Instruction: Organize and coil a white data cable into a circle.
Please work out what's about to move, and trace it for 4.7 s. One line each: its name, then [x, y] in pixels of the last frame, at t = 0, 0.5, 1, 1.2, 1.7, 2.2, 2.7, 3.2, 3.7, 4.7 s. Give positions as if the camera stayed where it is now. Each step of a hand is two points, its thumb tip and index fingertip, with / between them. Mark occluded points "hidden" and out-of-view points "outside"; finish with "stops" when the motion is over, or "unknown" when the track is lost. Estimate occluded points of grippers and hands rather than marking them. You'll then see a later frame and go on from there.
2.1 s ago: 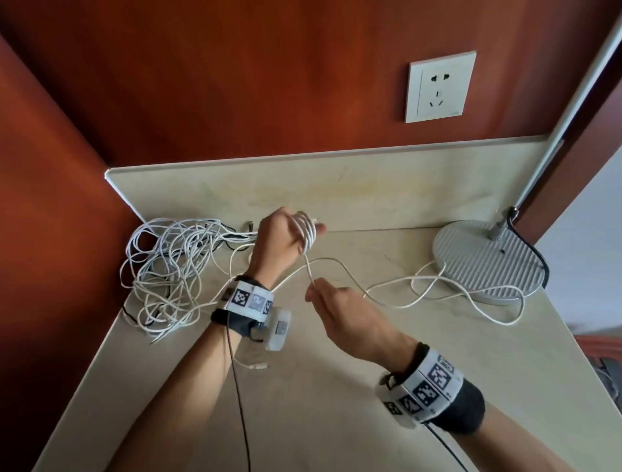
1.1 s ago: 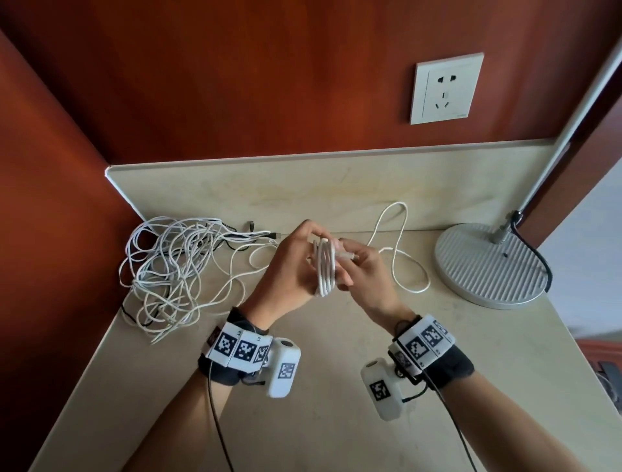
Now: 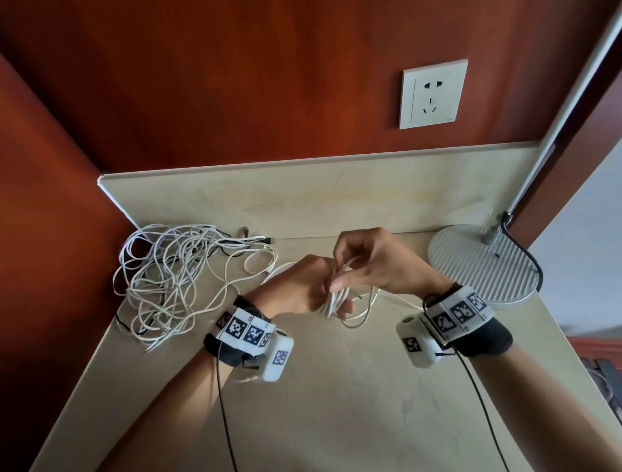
white data cable: [336, 297] [335, 281] [307, 249] [303, 235] [312, 250] [317, 297] [313, 269] [295, 226] [310, 258] [306, 245]
left hand: [340, 306]/[339, 305] [356, 291]/[350, 266] [318, 233]/[341, 235] [297, 205]/[331, 219] [322, 246]/[305, 256] [333, 318]/[325, 297] [347, 273]/[341, 244] [296, 199]/[318, 214] [312, 256]/[300, 259] [330, 223]/[329, 243]
right hand: [330, 286]/[345, 270] [336, 244]/[353, 256] [342, 242]/[345, 243] [313, 275]/[322, 279] [314, 270]/[334, 266] [325, 277]/[338, 266] [320, 251]/[327, 274] [314, 257]/[310, 284] [312, 270]/[327, 266] [333, 232]/[334, 248]

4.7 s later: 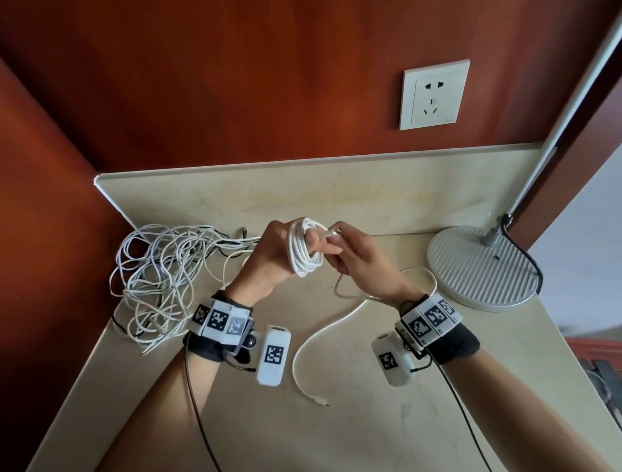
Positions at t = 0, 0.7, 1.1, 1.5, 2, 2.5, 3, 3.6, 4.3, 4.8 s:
white data cable: [304, 247] [287, 219] [320, 280] [321, 272] [299, 211] [324, 241] [325, 291] [290, 234] [321, 281] [339, 287]
left hand: [329, 226]/[328, 245] [297, 196]/[293, 215] [317, 283]/[313, 285] [343, 284]/[338, 254] [300, 181]/[335, 193] [337, 238]/[314, 244] [338, 308]/[340, 291] [298, 210]/[317, 217] [340, 279]/[337, 271] [368, 282]/[352, 259]
right hand: [332, 234]/[333, 250] [313, 273]/[309, 278] [329, 280]/[349, 258] [333, 237]/[341, 244] [331, 242]/[326, 270] [322, 271]/[335, 268] [339, 261]/[351, 255] [323, 258]/[315, 275] [331, 259]/[352, 251] [338, 226]/[340, 250]

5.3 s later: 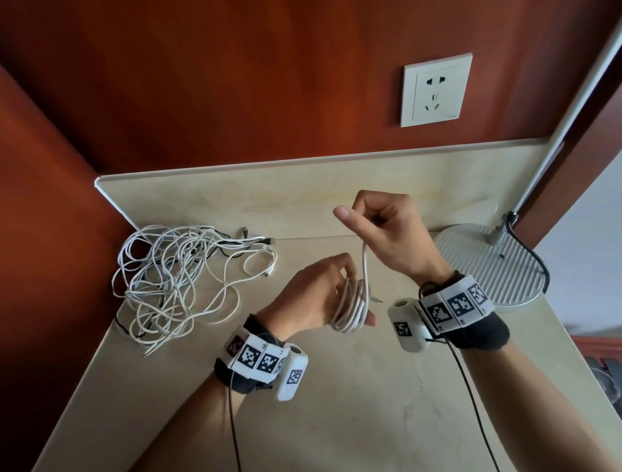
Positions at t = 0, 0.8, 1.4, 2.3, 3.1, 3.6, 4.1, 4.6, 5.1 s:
white data cable: [352, 304] [307, 250] [289, 234] [316, 245] [337, 220] [340, 218] [324, 235] [327, 239] [339, 215]
left hand: [355, 301]/[356, 284] [311, 228]/[347, 238] [299, 205]/[316, 218] [322, 259]/[337, 258] [315, 238]/[312, 220] [326, 200]/[338, 216] [315, 223]/[314, 236] [319, 230]/[317, 240] [331, 207]/[327, 214]
right hand: [341, 209]/[367, 232] [336, 235]/[325, 266] [309, 289]/[308, 276] [326, 271]/[318, 268] [357, 222]/[347, 227] [361, 208]/[344, 209] [324, 235]/[317, 255] [323, 247]/[324, 262] [341, 222]/[360, 215]

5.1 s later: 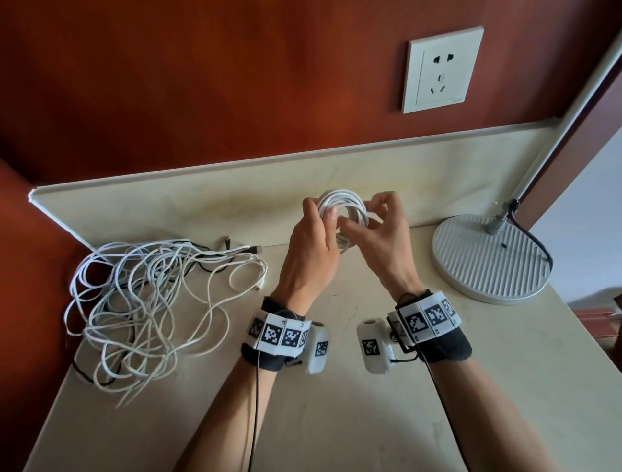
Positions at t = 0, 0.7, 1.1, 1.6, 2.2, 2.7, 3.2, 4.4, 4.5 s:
white data cable: [342, 216] [306, 190] [293, 189] [283, 187] [300, 184] [320, 176] [372, 253] [515, 331] [513, 330]
left hand: [334, 208]/[328, 216] [286, 175]/[296, 194] [272, 174]/[284, 193] [263, 175]/[275, 190] [281, 173]/[287, 189] [294, 201]/[303, 193] [354, 269]/[358, 280] [496, 315]/[483, 318] [495, 314]/[485, 314]
right hand: [344, 223]/[363, 214] [331, 213]/[315, 210] [322, 213]/[321, 213] [310, 232]/[302, 214] [310, 198]/[320, 177] [329, 188]/[334, 182] [377, 258]/[384, 247] [520, 337]/[546, 332] [521, 335]/[545, 332]

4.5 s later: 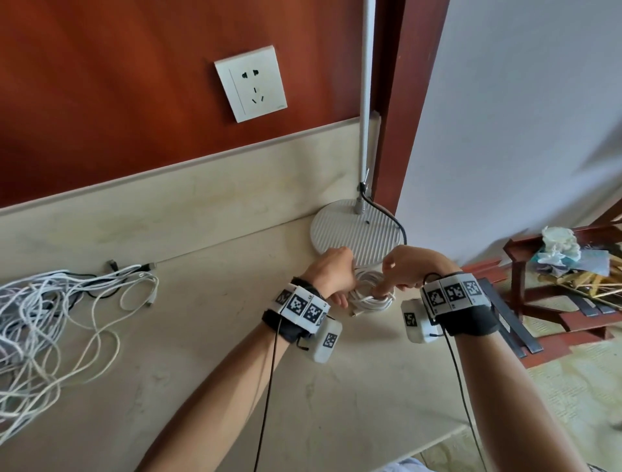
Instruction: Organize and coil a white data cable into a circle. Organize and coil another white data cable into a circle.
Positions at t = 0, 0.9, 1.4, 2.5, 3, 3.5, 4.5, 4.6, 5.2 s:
white data cable: [53, 338] [53, 338] [53, 338] [103, 306] [133, 272] [166, 209] [99, 229] [103, 232] [143, 249]
left hand: [355, 281]/[348, 283] [339, 262]/[338, 269] [310, 244]/[311, 247] [82, 315]/[87, 316] [114, 237]/[115, 241] [152, 263]/[139, 239] [48, 226]/[52, 232] [34, 232]/[44, 235] [103, 241]/[101, 232]
right hand: [373, 294]/[393, 287] [351, 254]/[365, 262] [317, 233]/[324, 234] [95, 349]/[86, 293] [112, 274]/[115, 259] [152, 202]/[163, 207] [131, 259]/[124, 268] [141, 240]/[143, 249] [120, 246]/[125, 243]

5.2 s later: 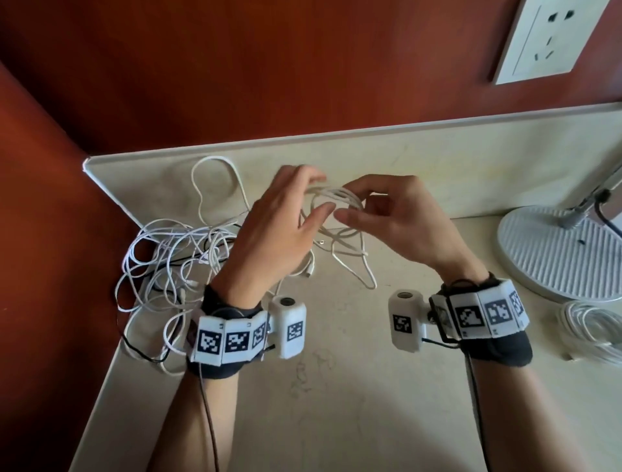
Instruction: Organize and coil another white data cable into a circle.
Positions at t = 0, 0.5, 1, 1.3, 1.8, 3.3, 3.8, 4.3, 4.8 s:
white data cable: [335, 216] [329, 200] [344, 191] [338, 191] [330, 200] [392, 194] [360, 284] [288, 278] [341, 226]
left hand: [328, 201]/[323, 189] [309, 183]/[313, 176] [308, 188]/[309, 175] [332, 190]/[304, 149] [306, 177]/[302, 178] [291, 223]/[279, 225] [325, 248]/[331, 272] [239, 96]/[267, 38] [308, 271]/[311, 253]
right hand: [343, 210]/[344, 207] [360, 189]/[353, 205] [382, 171]/[379, 187] [366, 176]/[362, 195] [355, 194]/[357, 203] [400, 156]/[399, 158] [413, 215]/[445, 147] [277, 323]/[265, 305] [344, 182]/[328, 183]

